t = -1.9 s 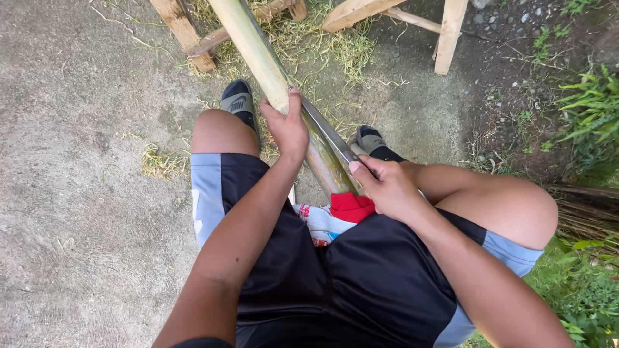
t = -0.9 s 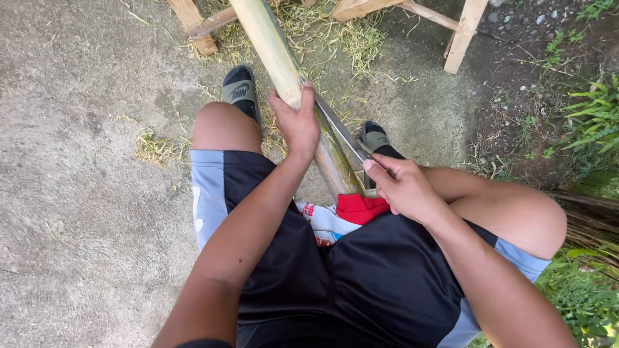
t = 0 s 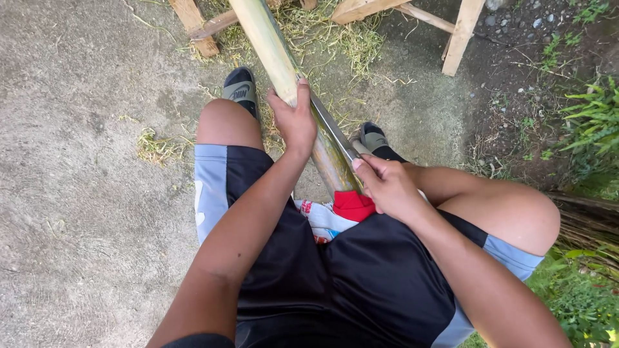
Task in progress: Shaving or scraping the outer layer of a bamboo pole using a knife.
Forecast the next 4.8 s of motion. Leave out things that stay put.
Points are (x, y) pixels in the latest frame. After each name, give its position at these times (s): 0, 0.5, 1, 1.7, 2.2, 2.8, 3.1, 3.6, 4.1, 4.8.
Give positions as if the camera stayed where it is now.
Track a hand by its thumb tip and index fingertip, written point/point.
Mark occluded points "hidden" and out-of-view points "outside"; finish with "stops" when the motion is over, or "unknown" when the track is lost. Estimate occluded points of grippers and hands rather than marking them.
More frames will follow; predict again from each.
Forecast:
steel knife with dark handle: (339, 138) (336, 138) (336, 139) (337, 132) (336, 131) (334, 132) (329, 131) (334, 129) (335, 124) (340, 133)
right hand: (354, 163)/(345, 163) (353, 161)/(344, 166) (355, 164)/(346, 165) (353, 159)/(349, 158) (360, 158)/(352, 158) (356, 160)/(349, 163) (346, 160)/(341, 161) (349, 157)/(347, 151) stops

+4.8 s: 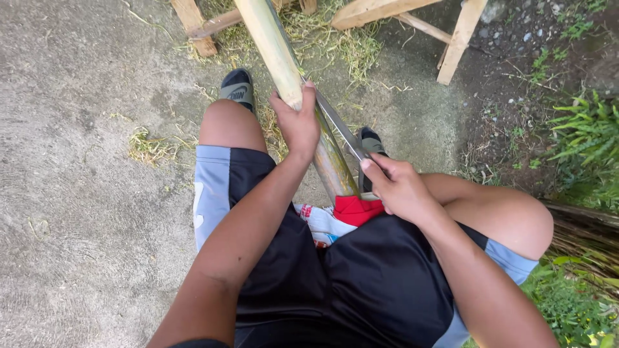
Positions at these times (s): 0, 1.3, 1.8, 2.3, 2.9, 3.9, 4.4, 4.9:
steel knife with dark handle: (348, 137) (323, 96) (314, 94) (307, 75) (306, 99) (295, 105) (295, 100) (303, 96)
left hand: (307, 82)/(285, 84) (316, 84)/(282, 78) (310, 81)/(276, 80) (306, 77)/(281, 83) (297, 88)/(271, 69) (303, 87)/(273, 71) (302, 86)/(278, 73) (297, 77)/(282, 75)
right hand: (364, 162)/(355, 159) (335, 106)/(349, 113) (327, 103)/(345, 111) (315, 88)/(333, 99) (326, 109)/(335, 109) (320, 114)/(345, 121) (316, 113)/(344, 122) (325, 109)/(349, 121)

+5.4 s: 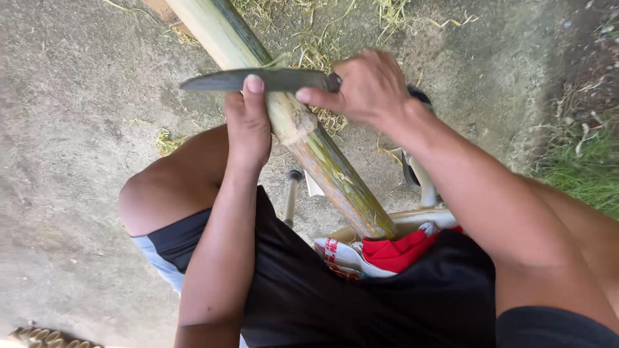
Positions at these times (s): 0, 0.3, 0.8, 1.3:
steel knife with dark handle: (271, 80) (297, 108) (304, 112) (308, 111)
left hand: (268, 90)/(266, 74) (280, 110)/(254, 79) (290, 111)/(264, 90) (301, 116)/(276, 100)
right hand: (308, 109)/(358, 102) (327, 124)/(368, 112) (336, 122)/(376, 110) (342, 121)/(380, 106)

